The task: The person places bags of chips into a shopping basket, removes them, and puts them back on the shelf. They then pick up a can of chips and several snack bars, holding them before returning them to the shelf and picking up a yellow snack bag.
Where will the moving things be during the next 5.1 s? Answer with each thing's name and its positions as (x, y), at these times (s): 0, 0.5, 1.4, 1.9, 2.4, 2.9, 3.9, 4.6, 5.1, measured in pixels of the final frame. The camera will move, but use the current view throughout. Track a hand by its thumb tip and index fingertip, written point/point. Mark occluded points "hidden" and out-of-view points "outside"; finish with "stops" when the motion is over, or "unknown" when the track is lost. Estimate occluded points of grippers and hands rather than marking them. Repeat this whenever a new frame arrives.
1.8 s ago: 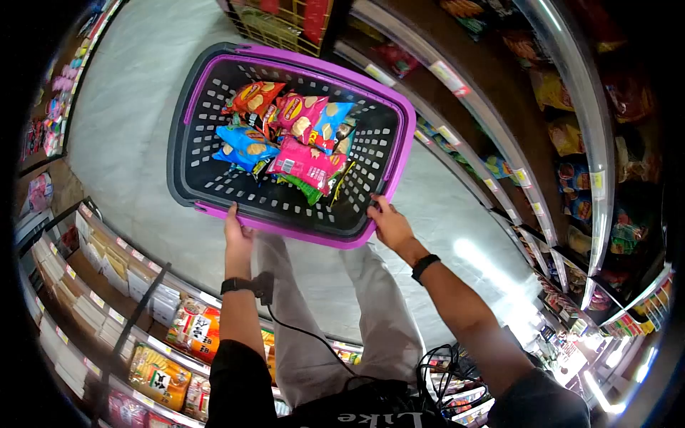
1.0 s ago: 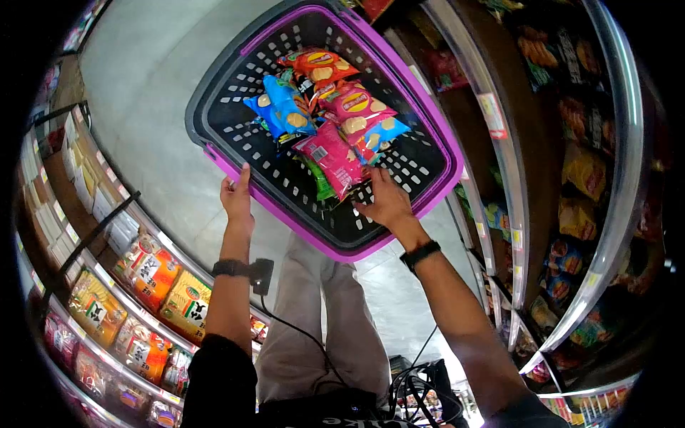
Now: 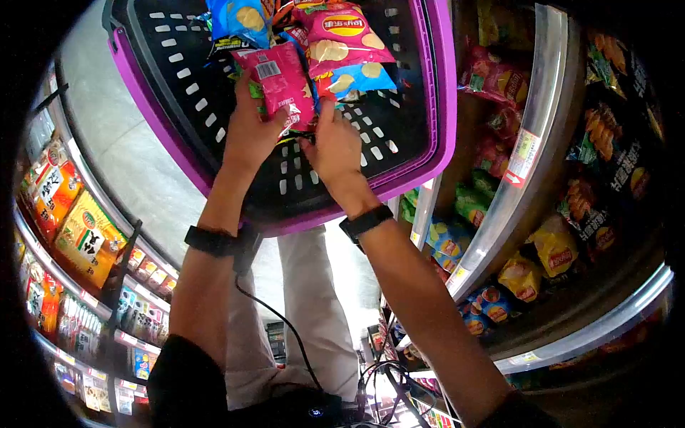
pink Lay's chip bag: (278, 88) (339, 149) (465, 189) (471, 163) hidden hidden hidden hidden hidden
pink Lay's chip bag: (340, 39) (340, 39) (340, 39) (340, 39) (353, 41) (409, 127) (441, 206) (472, 155) (482, 157)
left hand: (288, 106)/(254, 68) (272, 127)/(281, 103) (361, 166)/(356, 163) (332, 78)/(328, 81) (337, 43)/(337, 52) (404, 180)/(397, 163) (411, 200)/(407, 190) (401, 188)/(397, 185) (326, 144)/(327, 147)
right hand: (311, 139)/(328, 95) (355, 186)/(366, 146) (491, 174)/(490, 165) (493, 146)/(489, 138) (495, 141)/(490, 133) (424, 161)/(443, 146) (443, 218)/(445, 204) (477, 161)/(477, 156) (355, 82)/(347, 94)

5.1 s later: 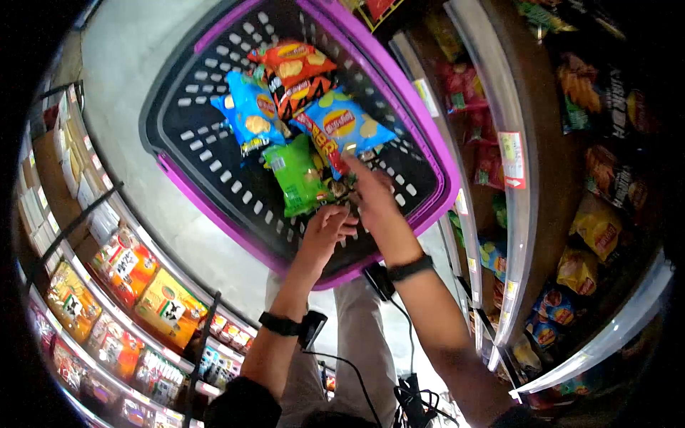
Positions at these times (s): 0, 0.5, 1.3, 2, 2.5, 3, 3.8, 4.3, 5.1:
black and purple shopping basket: (302, 139) (302, 139) (302, 139) (305, 158) (320, 185) (359, 201) (367, 223) stops
light blue Lay's chip bag: (341, 128) (369, 160) (471, 330) (520, 352) (537, 338) (527, 355) stops
light blue lime Lay's chip bag: (254, 107) (254, 107) (254, 107) (254, 107) (254, 107) (254, 107) (346, 197) (420, 292) (476, 313)
left hand: (343, 209)/(348, 209) (289, 196)/(282, 186) (439, 349)/(445, 313) (371, 269)/(366, 250) (374, 287)/(370, 274) (390, 319)/(381, 294) (328, 264)/(337, 258) (397, 294)/(396, 271) (413, 315)/(407, 289)
right hand: (348, 153)/(352, 161) (360, 186)/(370, 187) (464, 339)/(477, 319) (523, 358)/(524, 350) (528, 340)/(540, 337) (501, 344)/(504, 339) (370, 250)/(386, 216) (454, 299)/(459, 287) (489, 308)/(483, 297)

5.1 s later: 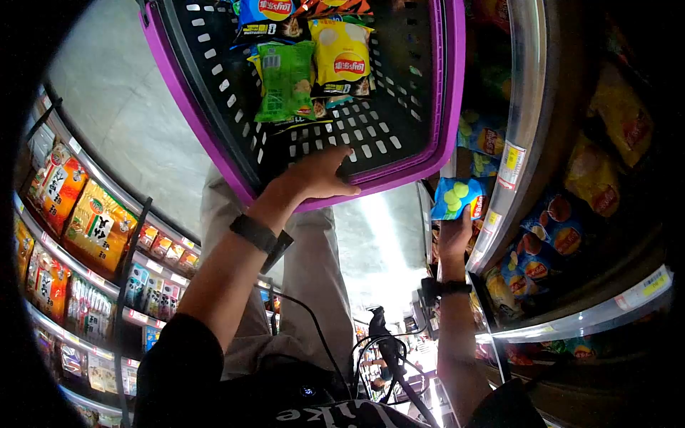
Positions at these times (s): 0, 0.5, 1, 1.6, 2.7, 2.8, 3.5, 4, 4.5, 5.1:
light blue lime Lay's chip bag: (458, 199) (473, 170) stops
light green Lay's chip bag: (285, 81) (285, 81) (276, 63) (287, 82) (487, 137) (488, 120) (487, 88) stops
yellow Lay's chip bag: (342, 56) (342, 56) (342, 56) (342, 56) (342, 56) (342, 56) (342, 56) (342, 56) (351, 73) (514, 132)
left hand: (358, 186)/(351, 149) (336, 146)/(328, 147) (295, 95)/(268, 74) (286, 92)/(274, 64) (299, 93)/(299, 101) (302, 99)/(302, 105) (298, 98)/(301, 105) (279, 97)/(283, 105) (267, 48)/(260, 50) (466, 131)/(456, 86)
right hand: (470, 205)/(461, 191) (458, 178)/(474, 168) (456, 186)/(459, 180) (316, 138)/(371, 80) (464, 138)/(479, 135) (470, 114)/(479, 113) (474, 120)/(483, 141) (313, 86)/(323, 61) (351, 146)/(371, 148) (483, 163)/(508, 144)

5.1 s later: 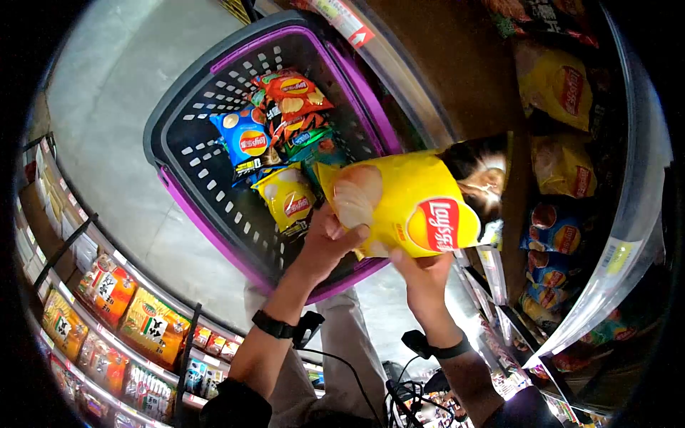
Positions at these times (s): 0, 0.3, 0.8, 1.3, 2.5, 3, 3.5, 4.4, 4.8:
yellow Lay's chip bag: (412, 205) (528, 130) (534, 107) stops
yellow Lay's chip bag: (287, 198) (287, 198) (287, 198) (282, 197) (511, 221) (531, 193) stops
dark blue Lay's chip bag: (245, 139) (245, 139) (245, 139) (245, 139) (245, 139) (245, 139) (245, 139) (245, 139) (255, 188)
left hand: (368, 227)/(365, 190) (361, 197)/(368, 173) (262, 209)/(270, 208) (258, 210)/(264, 208) (407, 235)/(414, 207) unknown
right hand: (397, 239)/(423, 211) (531, 144)/(550, 137) (432, 174)/(456, 175) (292, 228)/(302, 199) (530, 242)/(534, 226) unknown

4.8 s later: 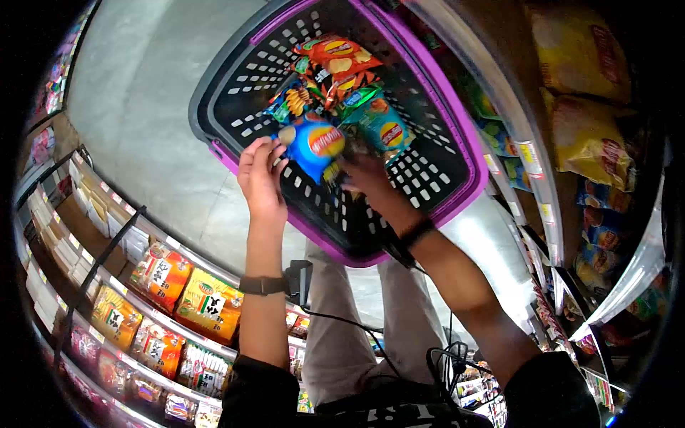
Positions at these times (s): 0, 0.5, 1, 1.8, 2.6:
dark blue Lay's chip bag: (316, 147) (475, 220) (565, 236) (567, 155) (567, 155)
red-orange Lay's chip bag: (339, 56) (339, 56) (339, 56) (339, 56) (322, 93)
left hand: (263, 140)/(266, 137) (424, 217)/(417, 193) (508, 241)/(498, 210) (349, 168)/(355, 173) (275, 151)/(287, 152)
right hand: (341, 156)/(340, 156) (513, 252)/(531, 220) (565, 250)/(569, 239) (531, 222)/(528, 223) (336, 114)/(342, 107)

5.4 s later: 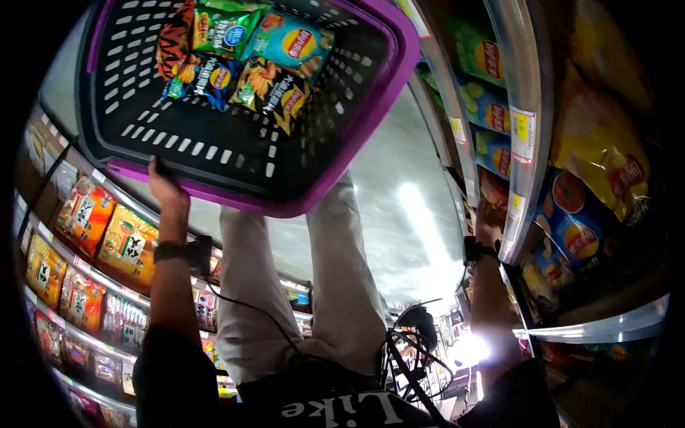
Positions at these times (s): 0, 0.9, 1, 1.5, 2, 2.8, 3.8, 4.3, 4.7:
black and purple shopping basket: (241, 86) (239, 62) (241, 59) (243, 31) stops
black and orange wavy chip bag: (174, 41) (174, 41) (174, 23) (84, 79) outside hidden hidden hidden hidden
shiny green chip bag: (225, 29) (225, 29) (225, 29) (225, 29) (225, 29) (225, 29) outside (226, 187) (464, 375)
left hand: (155, 152)/(165, 143) (152, 152)/(165, 147) (155, 149)/(165, 150) (75, 112)/(52, 106) unknown
right hand: (495, 209)/(497, 200) (157, 47)/(207, 20) (152, 40)/(196, 21) (72, 82)/(90, 51) unknown

